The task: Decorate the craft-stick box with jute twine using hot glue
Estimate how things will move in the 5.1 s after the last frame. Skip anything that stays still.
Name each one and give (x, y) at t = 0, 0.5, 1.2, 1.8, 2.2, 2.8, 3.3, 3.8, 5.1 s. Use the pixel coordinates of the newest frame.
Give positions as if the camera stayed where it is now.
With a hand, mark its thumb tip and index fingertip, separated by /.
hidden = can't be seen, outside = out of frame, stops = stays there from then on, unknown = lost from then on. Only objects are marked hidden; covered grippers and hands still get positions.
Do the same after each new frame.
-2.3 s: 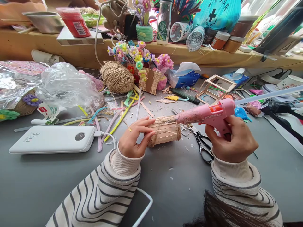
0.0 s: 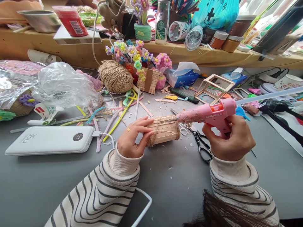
pink hot glue gun: (214, 113) (216, 114) (219, 114) (219, 115) (220, 116) (222, 117) (223, 116) (223, 116) (212, 102)
right hand: (207, 121)/(218, 116) (211, 122)/(219, 116) (212, 122)/(220, 117) (215, 123)/(225, 116) (216, 123)/(226, 114) (217, 125)/(226, 117) (217, 125)/(227, 117) (218, 125)/(226, 117) (205, 107)/(210, 106)

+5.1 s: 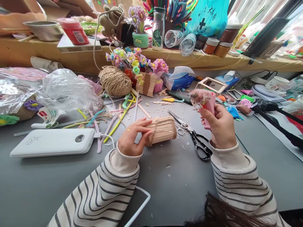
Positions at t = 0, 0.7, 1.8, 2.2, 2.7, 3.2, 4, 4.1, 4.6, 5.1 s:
pink hot glue gun: (205, 103) (201, 112) stops
left hand: (149, 132)/(150, 131) (148, 134)/(149, 131) (152, 136)/(153, 132) (150, 136)/(153, 132) (151, 136)/(153, 133) (152, 137)/(153, 136) stops
right hand: (199, 108)/(203, 107) (195, 113)/(202, 113) (176, 129)/(174, 130) (175, 127)/(175, 126) (181, 119)/(169, 126) (175, 125)/(170, 128) stops

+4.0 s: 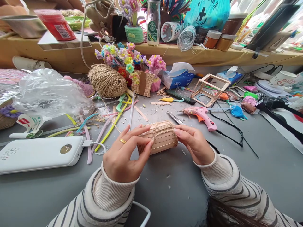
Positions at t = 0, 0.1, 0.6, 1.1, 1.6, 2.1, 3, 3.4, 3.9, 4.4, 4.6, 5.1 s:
left hand: (150, 144)/(149, 145) (150, 144)/(149, 145) (150, 144)/(149, 145) (150, 144)/(150, 144) (150, 144)/(150, 145) (150, 143)/(150, 145) (148, 144)/(150, 142) (143, 142)/(149, 138) (141, 142)/(148, 137) (149, 148)/(161, 139) stops

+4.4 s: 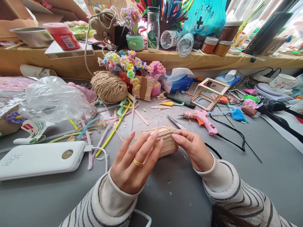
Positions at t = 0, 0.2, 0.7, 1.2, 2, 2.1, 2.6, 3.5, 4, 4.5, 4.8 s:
left hand: (150, 153)/(162, 144) (150, 152)/(162, 144) (148, 152)/(160, 143) (149, 153)/(159, 143) (149, 153)/(160, 143) (149, 153)/(160, 144) (149, 153)/(160, 144) (149, 153)/(159, 143) (148, 152)/(159, 143) (157, 156)/(159, 139) (156, 154)/(158, 139)
right hand: (172, 136)/(170, 138) (172, 136)/(170, 138) (171, 135)/(169, 137) (172, 135)/(169, 138) (167, 138)/(161, 135) (168, 138)/(161, 136) (168, 138)/(162, 136) (167, 136)/(162, 137) (162, 133)/(159, 134) stops

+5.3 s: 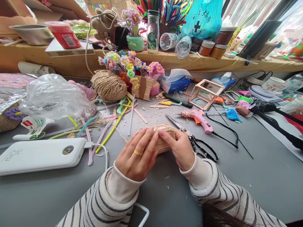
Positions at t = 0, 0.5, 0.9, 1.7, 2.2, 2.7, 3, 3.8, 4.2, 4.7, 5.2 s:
craft-stick box with jute twine: (158, 140) (157, 140) (157, 139) (152, 141) (152, 140) (152, 145) (151, 146) (148, 142) stops
left hand: (154, 149)/(158, 135) (153, 149)/(158, 136) (150, 151)/(154, 136) (141, 144)/(134, 126) (145, 147)/(133, 127) (149, 164)/(130, 135) (147, 166)/(124, 137) (136, 138)/(124, 127) stops
right hand: (159, 131)/(157, 129) (163, 129)/(157, 128) (166, 127)/(157, 133) (170, 126)/(156, 131) (152, 149)/(149, 139) (156, 168)/(152, 155) (161, 172)/(152, 148) (188, 118)/(185, 125) (200, 113)/(198, 127) (191, 116)/(184, 126) (190, 117)/(183, 131)

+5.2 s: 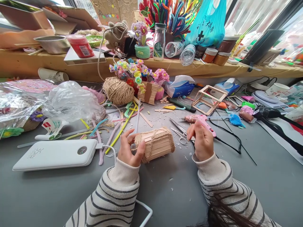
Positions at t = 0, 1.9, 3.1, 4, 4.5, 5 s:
craft-stick box with jute twine: (154, 145) (152, 138) stops
small silver scissors: (181, 137) (181, 137) (185, 137) (168, 156) (161, 152) (160, 151)
left hand: (144, 140)/(134, 130) (148, 140)/(132, 128) (144, 134)/(131, 125) (146, 138)/(145, 136) stops
right hand: (195, 123)/(188, 136) (185, 131)/(185, 136) (185, 143)/(187, 143) (168, 164)/(172, 173) (166, 157)/(164, 172) (161, 157)/(162, 170)

